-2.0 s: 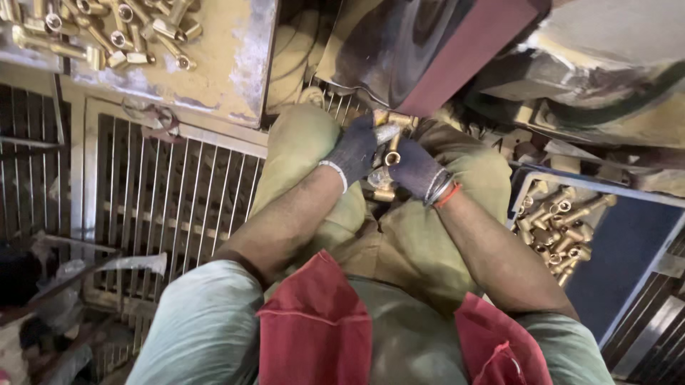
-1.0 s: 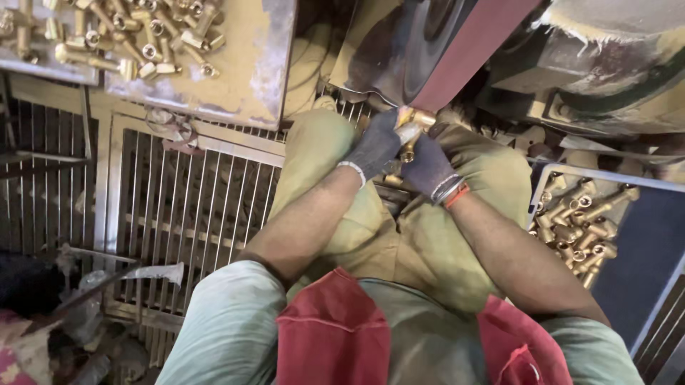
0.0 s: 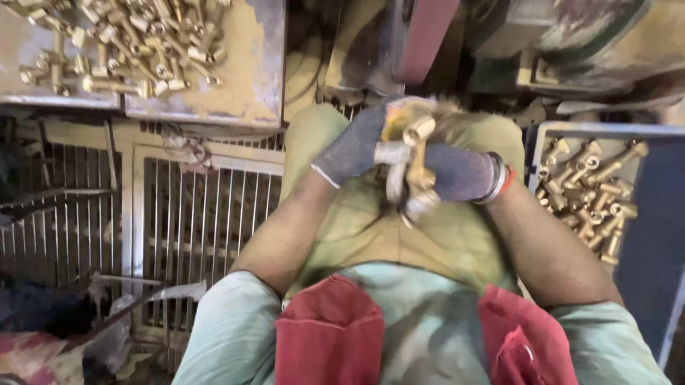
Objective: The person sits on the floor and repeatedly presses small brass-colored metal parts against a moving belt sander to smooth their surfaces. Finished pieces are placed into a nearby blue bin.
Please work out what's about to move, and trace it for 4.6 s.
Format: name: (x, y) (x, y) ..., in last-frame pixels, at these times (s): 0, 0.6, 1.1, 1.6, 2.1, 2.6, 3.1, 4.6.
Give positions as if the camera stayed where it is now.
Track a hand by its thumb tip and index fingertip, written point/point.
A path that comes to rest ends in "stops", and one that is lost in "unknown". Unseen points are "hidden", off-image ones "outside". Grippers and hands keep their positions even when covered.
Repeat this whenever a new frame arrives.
brass pipe fitting: (418, 169) (401, 132) (394, 123) (404, 130) (393, 135) (399, 131) (396, 123) (387, 132)
left hand: (408, 156)/(427, 117) (401, 114)/(400, 105) (393, 109)/(399, 108) (399, 114)/(395, 99) (389, 110)/(391, 115) (398, 106)/(391, 93) (392, 102)/(397, 102) (391, 109)/(395, 108)
right hand: (421, 198)/(391, 178) (384, 151)/(380, 135) (390, 127)/(382, 120) (404, 141)/(404, 136) (382, 141)/(378, 138) (391, 132)/(385, 121) (393, 129)/(385, 126) (366, 144)/(364, 123)

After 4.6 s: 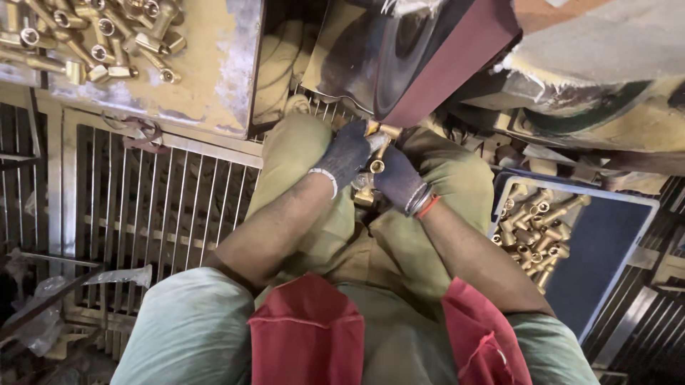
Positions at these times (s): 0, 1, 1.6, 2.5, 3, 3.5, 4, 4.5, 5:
left hand: (384, 139)/(388, 136) (385, 143)/(390, 131) (378, 121)/(379, 125) (388, 145)/(393, 123) (376, 126)/(379, 128) (387, 135)/(386, 127) (385, 134)/(388, 133) (385, 130)/(384, 120) (382, 135)/(376, 121)
right hand: (356, 177)/(356, 153) (374, 176)/(365, 148) (377, 154)/(371, 147) (385, 162)/(377, 149) (367, 182)/(362, 168) (366, 161)/(371, 137) (364, 171)/(361, 145) (372, 161)/(364, 139) (366, 169)/(361, 154)

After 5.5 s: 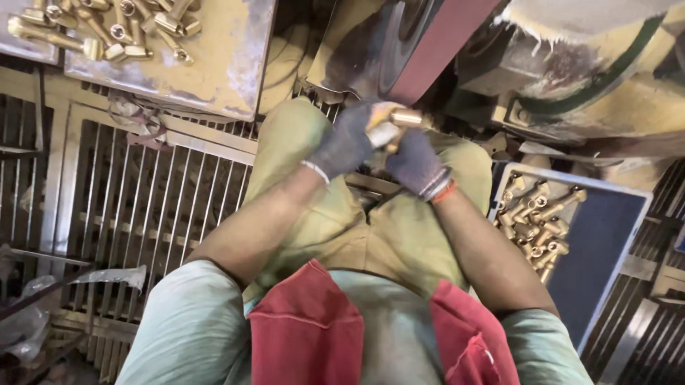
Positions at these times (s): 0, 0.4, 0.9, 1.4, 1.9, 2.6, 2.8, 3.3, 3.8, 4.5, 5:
brass pipe fitting: (394, 141) (425, 221) (486, 206) (427, 106) (419, 113) (478, 193) (485, 218) (421, 109) (420, 111) (442, 187) (454, 196)
left hand: (389, 130)/(400, 114) (415, 242)/(439, 190) (416, 209)/(428, 164) (389, 124)/(391, 122) (389, 114)/(391, 114) (405, 211)/(404, 160) (413, 208)/(418, 188) (388, 123)/(386, 122) (387, 116)/(389, 117) (410, 139)/(419, 115) (401, 220)/(407, 172)
right hand: (388, 152)/(378, 131) (390, 227)/(389, 206) (480, 205)/(459, 187) (426, 92)/(412, 92) (423, 94)/(413, 103) (486, 195)/(452, 185) (498, 197)/(458, 186) (432, 84)/(420, 104) (434, 90)/(412, 102) (456, 182)/(435, 185) (473, 191)/(444, 176)

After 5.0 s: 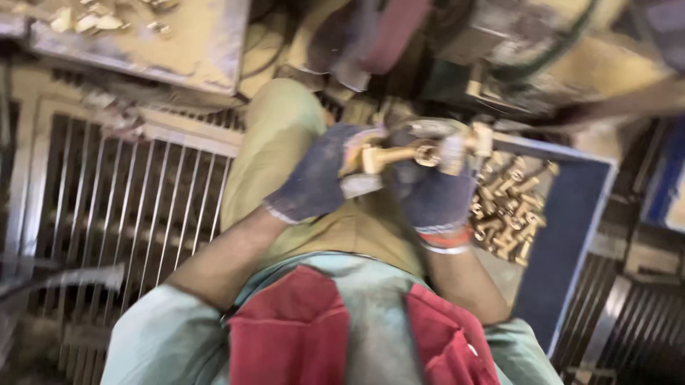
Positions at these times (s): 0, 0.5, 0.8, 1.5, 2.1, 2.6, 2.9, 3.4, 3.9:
brass pipe fitting: (426, 152) (422, 87) (399, 79) (394, 91) (453, 152) (400, 79) (393, 82) (390, 86) (418, 130)
left hand: (377, 182)/(380, 132) (375, 111)/(376, 84) (367, 93)/(366, 96) (366, 94)/(366, 93) (385, 163)/(397, 122) (370, 99)/(368, 96) (365, 87)/(367, 86) (366, 88)/(369, 85) (359, 143)/(369, 104)
right hand: (443, 140)/(415, 132) (435, 63)/(407, 79) (404, 55)/(392, 66) (410, 65)/(395, 73) (455, 140)/(430, 118) (400, 55)/(387, 71) (398, 59)/(388, 66) (376, 72)/(377, 68) (413, 132)/(382, 113)

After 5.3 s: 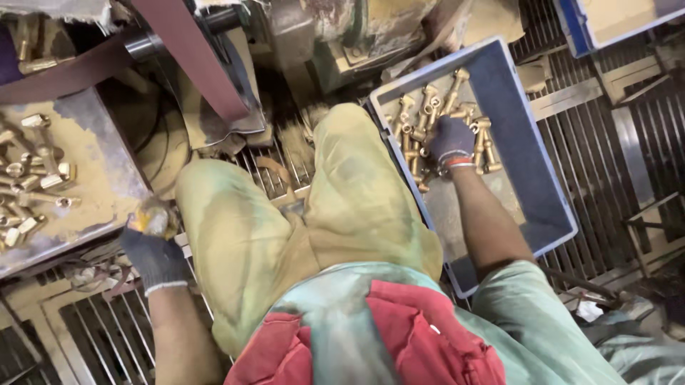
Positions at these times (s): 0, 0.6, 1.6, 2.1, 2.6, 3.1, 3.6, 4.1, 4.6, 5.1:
brass pipe fitting: (446, 133) (471, 127) (269, 163) (271, 160) (271, 158) (280, 165) (275, 153) (274, 165) (273, 163) (280, 205)
left hand: (156, 212)/(148, 199) (166, 179)/(177, 166) (262, 139)/(263, 134) (267, 138)/(266, 129) (266, 137)/(271, 126) (273, 136)/(280, 138) (266, 136)/(266, 130) (266, 147)/(269, 143) (260, 137)/(262, 133) (281, 192)/(269, 161)
right hand: (432, 136)/(438, 129) (467, 103)/(462, 97) (258, 179)/(250, 162) (270, 170)/(265, 155) (252, 184)/(245, 163) (261, 166)/(253, 161) (270, 172)/(264, 155) (263, 187)/(252, 175) (261, 179)/(255, 171) (295, 235)/(266, 204)

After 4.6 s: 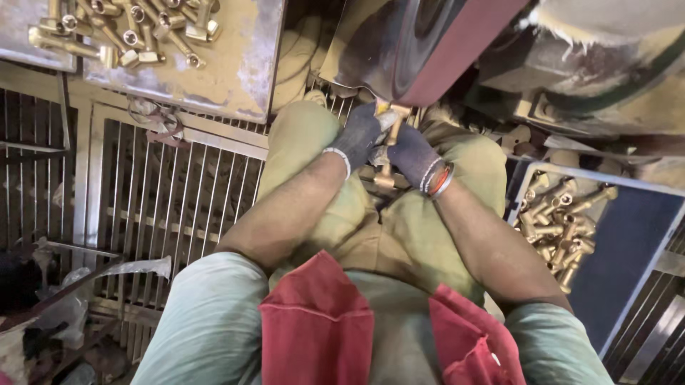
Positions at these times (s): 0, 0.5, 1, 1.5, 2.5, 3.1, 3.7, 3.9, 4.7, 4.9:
brass pipe fitting: (391, 147) (405, 209) (399, 151) (395, 134) (403, 133) (403, 140) (435, 174) (456, 197) (393, 138) (389, 142)
left hand: (394, 115)/(397, 111) (431, 208)/(437, 171) (403, 124)/(407, 119) (394, 110)/(397, 109) (400, 115)/(404, 115) (404, 121)/(397, 103) (453, 199)/(461, 153) (449, 257)/(463, 197) (397, 122)/(402, 118) (390, 115)/(394, 113)
right hand: (374, 156)/(372, 144) (389, 237)/(381, 192) (379, 173)/(377, 149) (390, 154)/(379, 146) (383, 155)/(381, 147) (400, 145)/(399, 130) (437, 161)/(430, 146) (421, 221)/(424, 206) (374, 160)/(373, 141) (375, 155)/(369, 139)

